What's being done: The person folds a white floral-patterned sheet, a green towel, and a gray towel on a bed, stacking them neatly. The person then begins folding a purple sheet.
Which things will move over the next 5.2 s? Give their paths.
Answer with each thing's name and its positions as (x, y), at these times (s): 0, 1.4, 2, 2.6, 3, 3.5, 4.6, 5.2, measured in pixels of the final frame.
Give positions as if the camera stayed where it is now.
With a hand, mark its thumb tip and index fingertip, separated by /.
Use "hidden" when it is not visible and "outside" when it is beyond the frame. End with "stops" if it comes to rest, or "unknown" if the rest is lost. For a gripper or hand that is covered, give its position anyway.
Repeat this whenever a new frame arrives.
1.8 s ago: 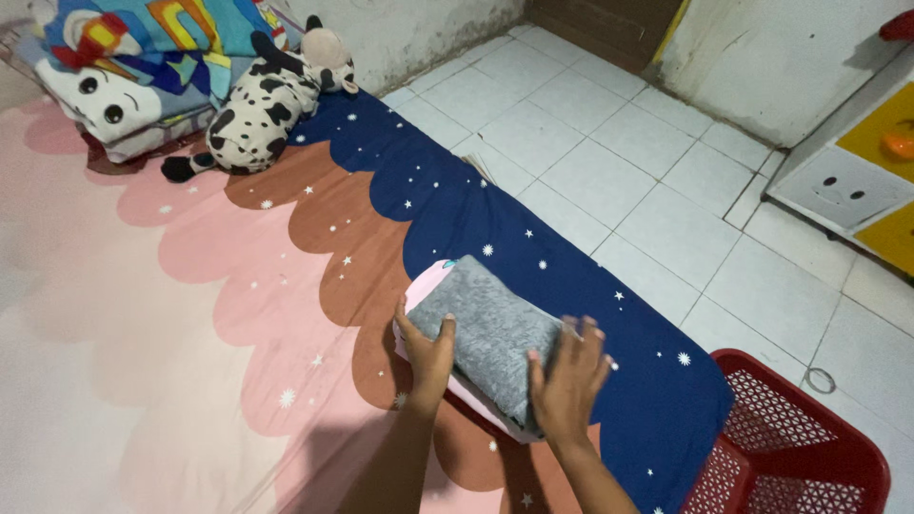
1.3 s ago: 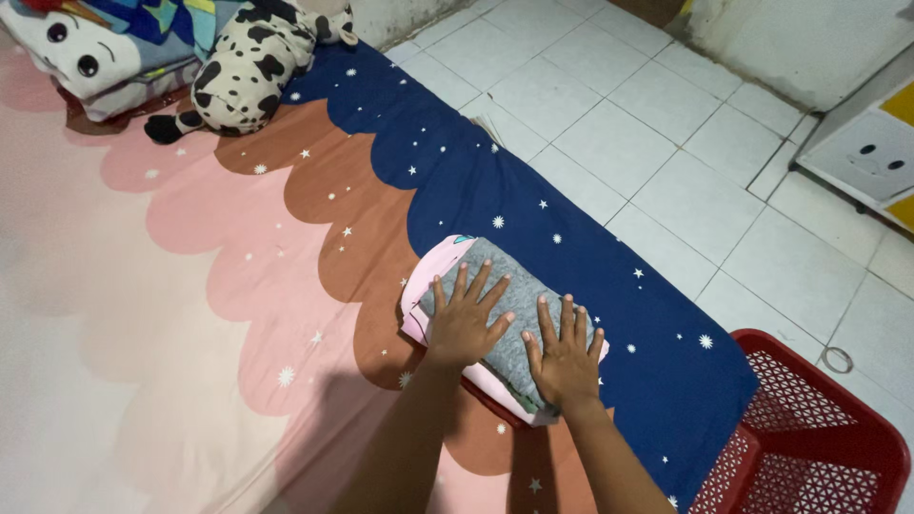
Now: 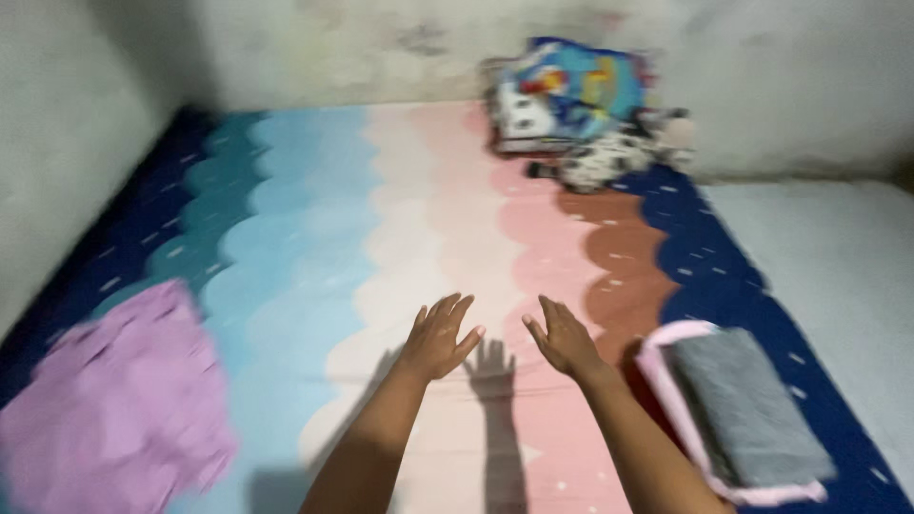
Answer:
purple sheet: (121, 407) (121, 407) (77, 418) (74, 421) (87, 418) (280, 279) (310, 340) (296, 302)
left hand: (481, 330)/(468, 296) (118, 501)/(90, 482) (104, 471)/(44, 453) (144, 311)/(130, 287) (170, 288)/(132, 243) (194, 374)/(199, 360) (161, 379)/(161, 359) outside/(1, 224)
right hand: (529, 318)/(544, 295) (120, 453)/(158, 413) (88, 430)/(88, 433) (131, 350)/(128, 302) (195, 275)/(194, 262) (426, 103)/(425, 91) (407, 245)/(414, 217) (523, 211)/(522, 209)

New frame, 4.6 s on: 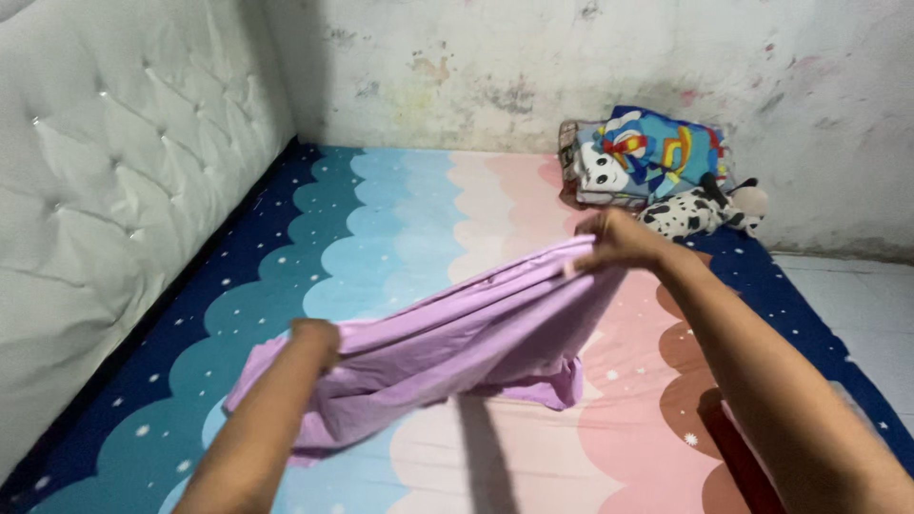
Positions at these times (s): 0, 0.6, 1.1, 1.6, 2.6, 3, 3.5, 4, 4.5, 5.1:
purple sheet: (443, 350) (435, 316) (452, 345) (437, 168) (467, 269) (466, 278) (466, 277) (481, 284) (458, 316) (438, 332)
left hand: (327, 366)/(325, 351) (254, 218)/(256, 228) (311, 235)/(341, 235) outside (298, 258)/(323, 249) (287, 313)/(309, 305) (272, 315)/(291, 304) (215, 308)/(244, 292) (280, 369)/(283, 352) (546, 336)/(536, 296)
right hand: (571, 270)/(574, 250) (645, 257)/(643, 256) (625, 249)/(603, 249) (672, 84)/(654, 81) (640, 313)/(634, 310) (639, 327)/(637, 321) (663, 312)/(654, 315) (703, 332)/(704, 333) (672, 329)/(673, 315) (602, 321)/(632, 293)

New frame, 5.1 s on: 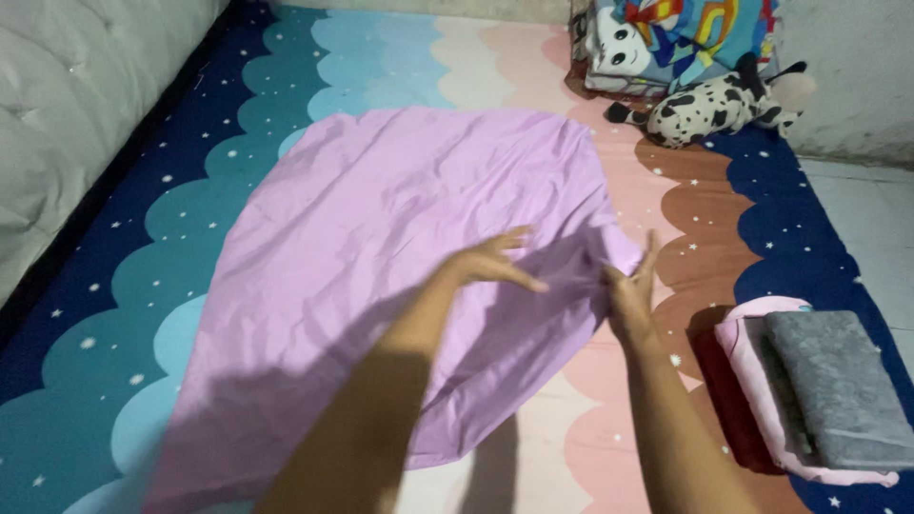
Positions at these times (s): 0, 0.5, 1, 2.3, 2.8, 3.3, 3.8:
purple sheet: (393, 278) (402, 270) (388, 258) (324, 269) (319, 290) (319, 287) (323, 301)
left hand: (531, 291)/(522, 232) (632, 279)/(594, 219) (600, 241)/(600, 246) (210, 369)/(227, 372) (222, 448)/(195, 450) (223, 436)/(215, 450) (197, 444)/(184, 467)
right hand: (607, 271)/(651, 233) (634, 273)/(663, 239) (585, 209)/(617, 196) (253, 194)/(262, 155) (394, 379)/(381, 353) (445, 383)/(443, 346) (469, 442)/(472, 403)

